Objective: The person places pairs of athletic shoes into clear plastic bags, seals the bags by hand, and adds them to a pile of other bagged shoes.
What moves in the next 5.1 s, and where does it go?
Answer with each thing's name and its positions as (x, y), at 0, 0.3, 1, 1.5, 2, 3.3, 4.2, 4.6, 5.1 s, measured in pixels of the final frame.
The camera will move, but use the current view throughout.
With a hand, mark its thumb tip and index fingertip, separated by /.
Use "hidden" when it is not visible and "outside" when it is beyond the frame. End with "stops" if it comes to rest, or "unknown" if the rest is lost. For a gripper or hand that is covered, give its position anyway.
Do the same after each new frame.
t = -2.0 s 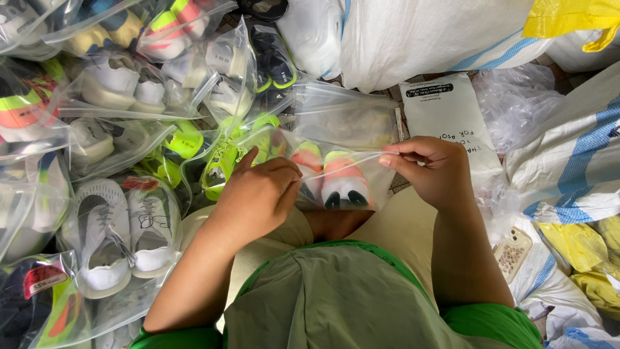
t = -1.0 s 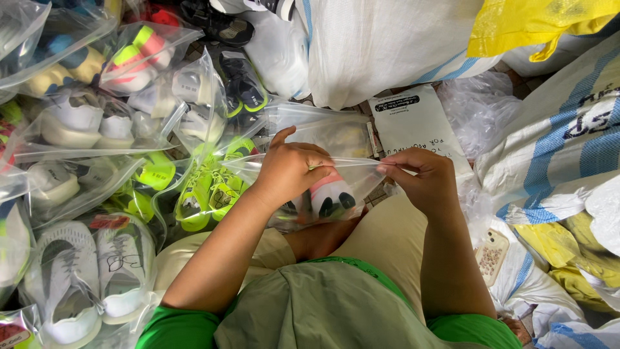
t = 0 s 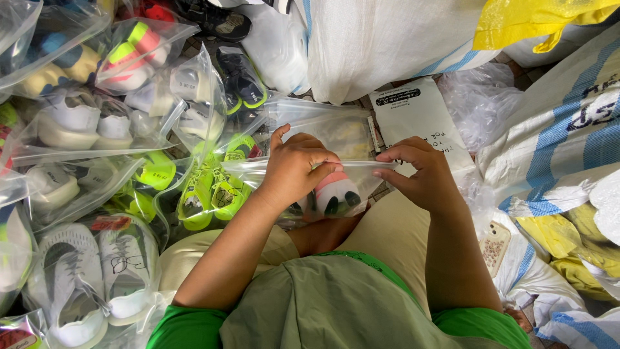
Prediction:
clear zip bag with black, lime and coral sneakers: (325, 188) (326, 191) (325, 197) (321, 198) (324, 198) (323, 197) (321, 196) (317, 196) (305, 175)
left hand: (336, 170)/(337, 169) (344, 175)/(345, 170) (341, 175)/(339, 176) (343, 177)/(342, 170) (344, 176)/(342, 176) (325, 177)/(324, 179) (318, 177)/(314, 178) (308, 179)/(304, 180) (291, 161)/(289, 161)
right hand: (380, 170)/(383, 167) (373, 172)/(375, 171) (362, 175)/(365, 173) (369, 173)/(371, 173) (368, 173)/(372, 175) (350, 178)/(354, 174) (344, 176)/(345, 174) (340, 177)/(343, 179) (328, 156)/(336, 160)

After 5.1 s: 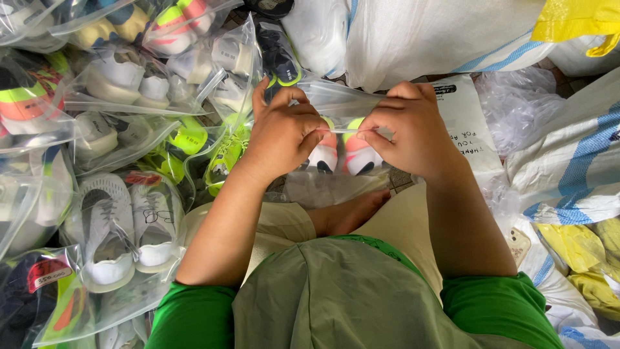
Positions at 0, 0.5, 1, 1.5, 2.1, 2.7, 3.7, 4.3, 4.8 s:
clear zip bag with black, lime and coral sneakers: (339, 152) (330, 158) (332, 158) (347, 129) (334, 155) (330, 155) (226, 160) (101, 231) (85, 257)
left hand: (326, 137)/(324, 137) (308, 136)/(306, 136) (303, 138)/(303, 138) (315, 147)/(316, 151) (310, 158)/(303, 170) (338, 189)/(325, 169) (213, 259)/(197, 229) outside outside
right hand: (364, 136)/(372, 140) (353, 133)/(358, 133) (353, 136)/(358, 140) (359, 148)/(367, 157) (374, 157)/(389, 157) (354, 187)/(362, 165) (293, 219)/(269, 191) (135, 233)/(108, 208) (120, 329)/(20, 328)

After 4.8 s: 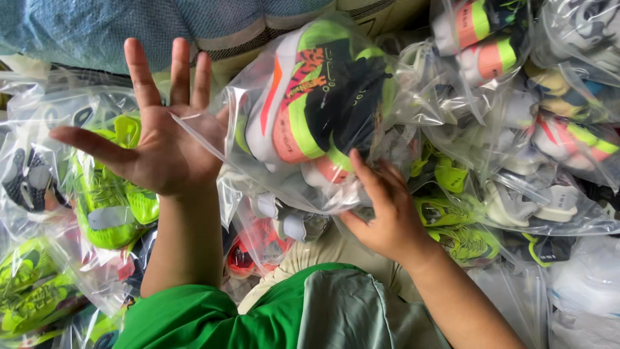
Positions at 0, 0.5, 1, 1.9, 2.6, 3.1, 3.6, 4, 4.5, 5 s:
clear zip bag with black, lime and coral sneakers: (315, 107) (322, 79) (326, 77) (331, 99) stops
clear plastic zip bag: (509, 301) (509, 301) (509, 301) (509, 301) (483, 319) (473, 316) (473, 324) (537, 338) (476, 321) (475, 320)
left hand: (56, 147)/(130, 49) (297, 189)/(270, 111) (306, 99)/(307, 69) (426, 291)/(463, 259) (458, 327)/(454, 285) (423, 321)/(439, 293) (425, 318)/(441, 286) (456, 338)/(456, 332) (427, 318)/(419, 314) (422, 332)/(418, 326)
right hand: (338, 215)/(357, 161) (298, 190)/(269, 176) (367, 171)/(375, 124) (415, 253)/(410, 233) (445, 338)/(449, 344) (486, 332)/(494, 329) outside/(504, 345) outside (413, 323)/(418, 320) (408, 323)/(411, 318)

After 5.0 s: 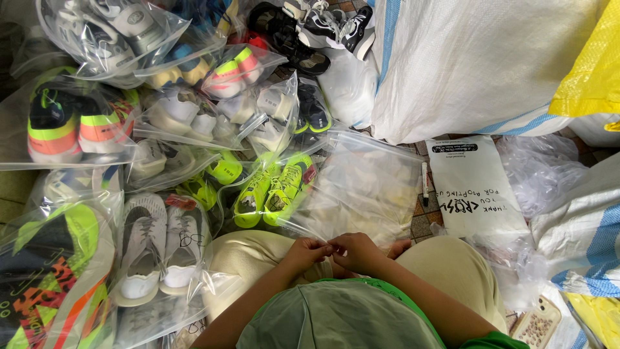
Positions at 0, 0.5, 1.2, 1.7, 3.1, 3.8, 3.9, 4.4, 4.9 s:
clear plastic zip bag: (356, 194) (356, 195) (354, 204) (349, 202) (334, 209) (360, 170) (371, 165) (369, 150) (362, 136)
left hand: (340, 251)/(338, 249) (337, 249)/(335, 251) (329, 252)/(325, 257) (289, 223)/(289, 244) (354, 256)/(352, 253) (315, 207)/(317, 174) (319, 216)/(319, 195) (311, 200)/(327, 172) (313, 211)/(329, 187)
right hand: (332, 259)/(330, 253) (329, 247)/(336, 251) (354, 230)/(356, 230) (399, 195)/(393, 187) (374, 213)/(370, 206) (415, 174)/(422, 169) (437, 174)/(437, 177) (411, 197)/(419, 160) (392, 205)/(408, 174)

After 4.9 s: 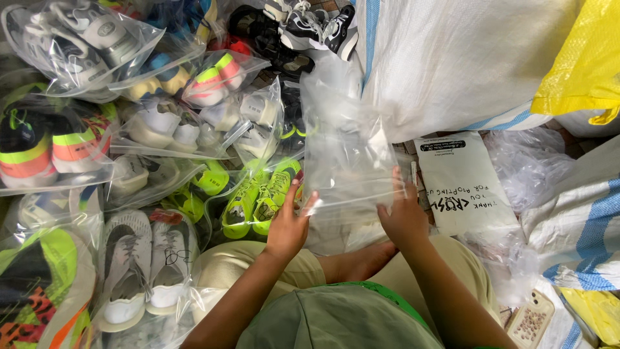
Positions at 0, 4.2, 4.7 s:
clear plastic zip bag: (347, 145) hidden (338, 213)
pair of black and white New Balance sneakers: (320, 31) (307, 44) (361, 152)
right hand: (381, 213)/(395, 181) (331, 85)/(339, 78) (387, 196)/(397, 190)

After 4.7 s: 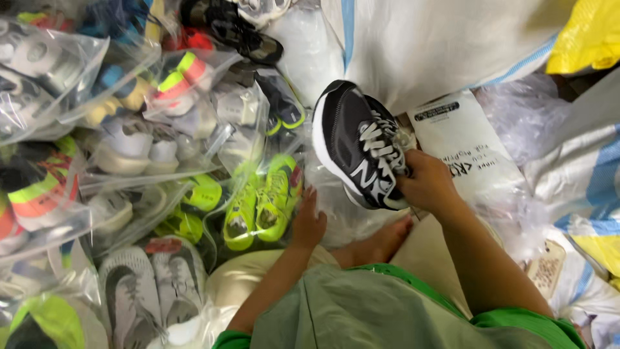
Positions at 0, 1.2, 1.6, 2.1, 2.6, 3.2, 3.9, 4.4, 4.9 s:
clear plastic zip bag: (344, 204) (296, 199) (296, 196) (307, 183) (304, 163) (340, 160) (329, 178) (320, 166) (299, 179)
pair of black and white New Balance sneakers: (366, 145) (390, 166) (386, 165) (376, 176) (395, 163) (515, 159) (387, 210) (335, 184) (325, 206)
left hand: (324, 213)/(319, 185) (287, 243)/(250, 225) (283, 239)/(246, 221) (292, 231)/(264, 207) (280, 210)/(264, 185) (309, 211)/(298, 169) (340, 240)/(347, 196) (381, 217)/(382, 186) (352, 175)/(336, 177)
right hand: (394, 180)/(402, 171) (412, 198)/(410, 181) (401, 201)/(399, 187) (378, 227)/(372, 206) (388, 194)/(411, 189) outside/(573, 150) (427, 248)/(433, 223) (352, 248)/(368, 227) (342, 263)/(362, 240)

